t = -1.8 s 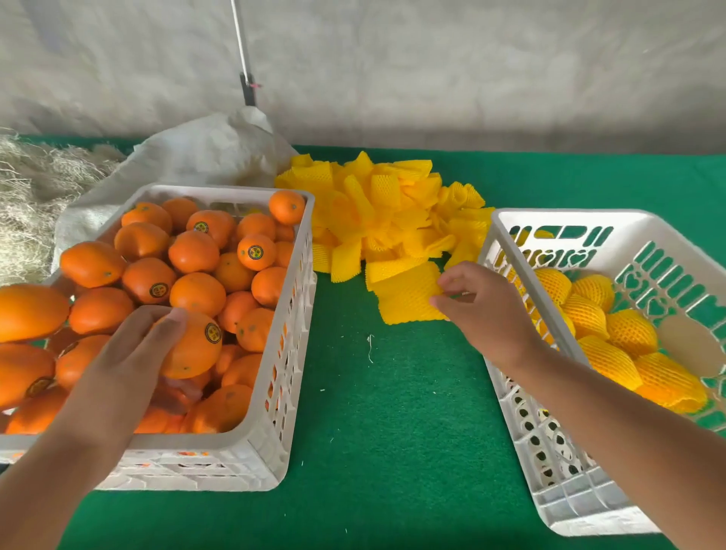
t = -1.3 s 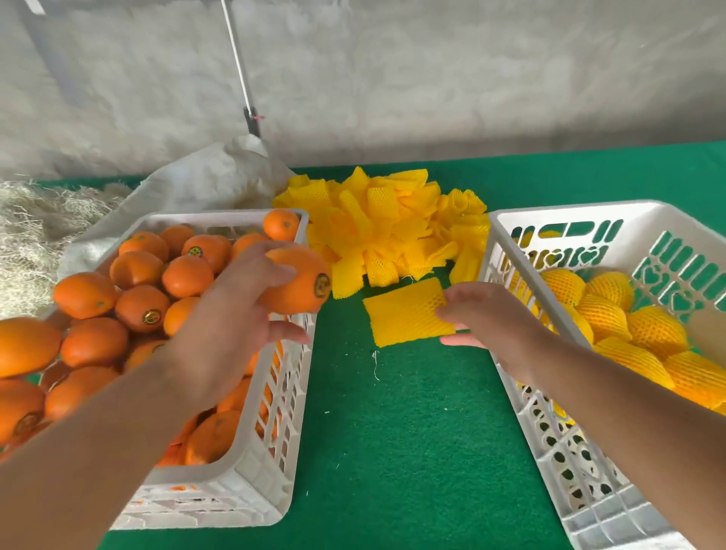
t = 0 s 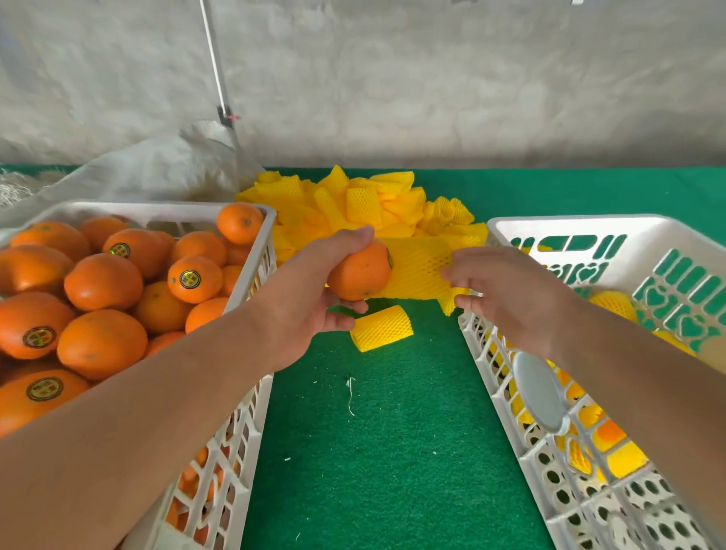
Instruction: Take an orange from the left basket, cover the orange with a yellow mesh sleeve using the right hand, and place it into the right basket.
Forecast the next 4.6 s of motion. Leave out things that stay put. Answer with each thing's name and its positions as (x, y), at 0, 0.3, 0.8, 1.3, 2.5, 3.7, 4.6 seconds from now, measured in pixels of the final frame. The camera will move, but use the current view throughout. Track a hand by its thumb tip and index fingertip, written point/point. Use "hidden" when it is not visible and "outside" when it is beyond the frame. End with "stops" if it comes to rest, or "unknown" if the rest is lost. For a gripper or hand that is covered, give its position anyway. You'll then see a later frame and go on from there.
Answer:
orange with sticker: (360, 269) (365, 269) (354, 261) (343, 260) (366, 288) (382, 290) (382, 289)
yellow mesh sleeve: (417, 269) (419, 269) (421, 272) (420, 273) (410, 287) (403, 294) (396, 286)
left hand: (369, 233)/(370, 243) (370, 235)/(377, 240) (354, 222)/(367, 236) (350, 215)/(358, 236) (368, 246)/(371, 271) (385, 284)/(388, 263) (367, 252)/(359, 266)
right hand: (438, 272)/(450, 276) (437, 253)/(423, 255) (433, 251)/(403, 244) (434, 251)/(404, 245) (415, 290)/(384, 279) (386, 350)/(366, 311) (379, 356)/(367, 308)

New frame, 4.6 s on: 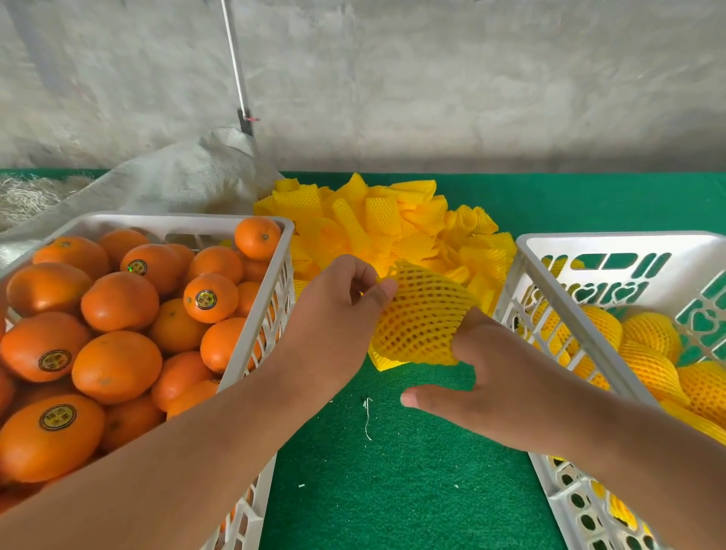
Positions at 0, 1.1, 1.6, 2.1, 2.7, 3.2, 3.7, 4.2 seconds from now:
orange with sticker: (406, 319) (411, 300) (405, 311) (406, 310) (403, 308) (401, 313) (408, 307) (413, 329)
yellow mesh sleeve: (421, 316) (430, 295) (418, 309) (419, 309) (414, 311) (410, 313) (420, 305) (420, 329)
left hand: (389, 277)/(381, 292) (384, 276)/(386, 292) (369, 280)/(374, 294) (365, 281)/(369, 293) (366, 279)/(372, 292) (385, 274)/(372, 277) (444, 350)/(418, 279) (437, 314)/(416, 297)
right hand: (402, 395)/(388, 338) (414, 366)/(402, 328) (418, 355)/(409, 345) (452, 303)/(429, 287) (439, 341)/(423, 301) (447, 337)/(436, 295) (472, 290)/(454, 270) (407, 392)/(410, 266)

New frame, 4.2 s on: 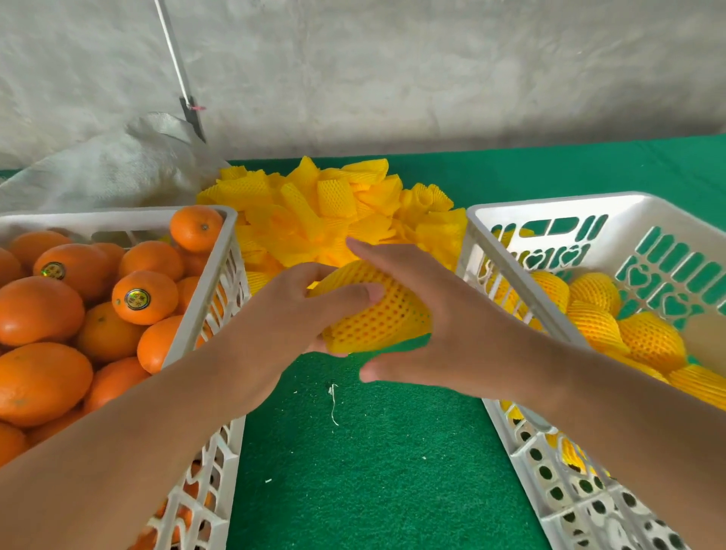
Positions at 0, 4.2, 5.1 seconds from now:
orange with sticker: (145, 297) (280, 241) (328, 346)
left hand: (383, 289)/(367, 276) (348, 359)/(306, 371) (354, 364)/(334, 324)
right hand: (360, 372)/(354, 242) (253, 265)/(261, 192) (391, 301)/(386, 306)

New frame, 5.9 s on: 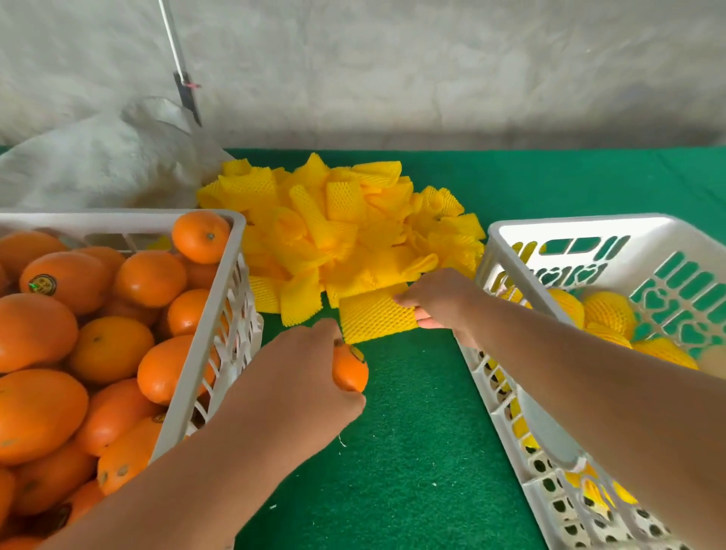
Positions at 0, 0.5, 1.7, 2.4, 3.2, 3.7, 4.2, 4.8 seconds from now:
orange with sticker: (343, 369) (387, 339) (370, 292) (366, 295) (362, 328) (385, 350) (399, 334) (410, 351)
yellow mesh sleeve: (378, 313) (419, 322) (436, 315) (434, 312) (433, 320) (421, 333) (424, 326) (421, 341)
left hand: (369, 395)/(349, 346) (429, 360)/(408, 319) (367, 272)/(394, 270) (365, 261)/(389, 270) (372, 313)/(369, 304) (406, 359)/(375, 324) (384, 333)/(386, 301) (411, 345)/(386, 334)
right hand: (392, 296)/(406, 297) (451, 284)/(431, 295) (446, 307)/(422, 297) (458, 314)/(452, 348) (445, 306)/(404, 309) (437, 331)/(403, 329) (440, 323)/(415, 319) (451, 354)/(480, 353)

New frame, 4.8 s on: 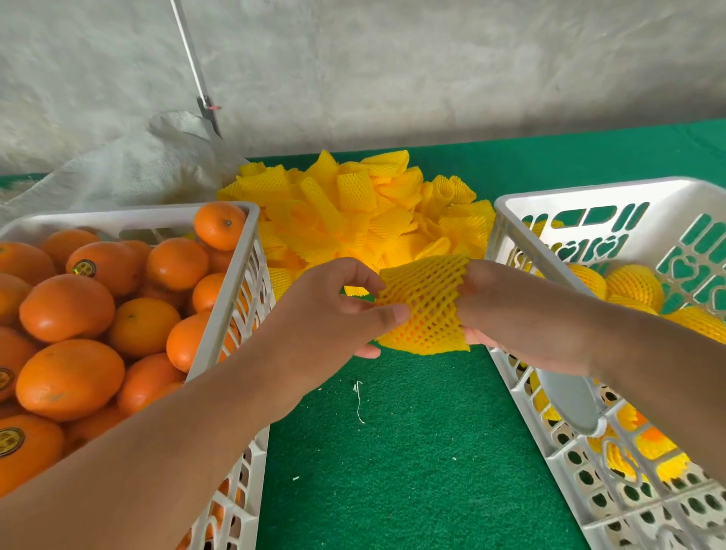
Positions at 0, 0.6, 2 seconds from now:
orange with sticker: (411, 310) (407, 300) (393, 323)
yellow mesh sleeve: (423, 304) (418, 295) (403, 324)
left hand: (409, 301)/(387, 294) (378, 285)/(372, 296) (413, 364)/(406, 287)
right hand: (453, 314)/(479, 308) (441, 311)/(444, 305) (406, 306)/(396, 251)

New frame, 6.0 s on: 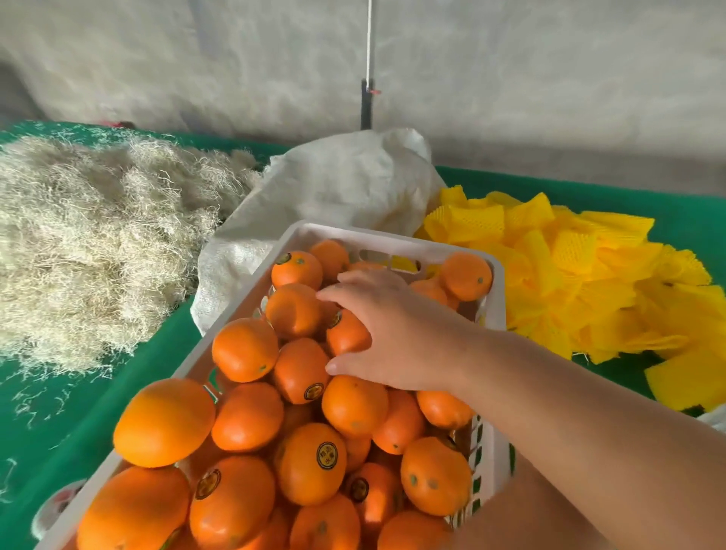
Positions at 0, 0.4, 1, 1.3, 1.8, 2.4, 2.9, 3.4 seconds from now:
orange with sticker: (353, 331) (350, 330) (649, 329) outside (622, 424) (617, 424) (646, 501) outside
yellow mesh sleeve: (687, 379) (687, 379) (687, 379) (687, 379) (687, 379) (648, 376) (640, 415) (657, 408)
right hand: (324, 360)/(316, 284) (326, 360)/(324, 298) (620, 303)/(590, 290) (679, 394)/(654, 389) (605, 367)/(618, 354) (675, 365)/(682, 359) outside outside

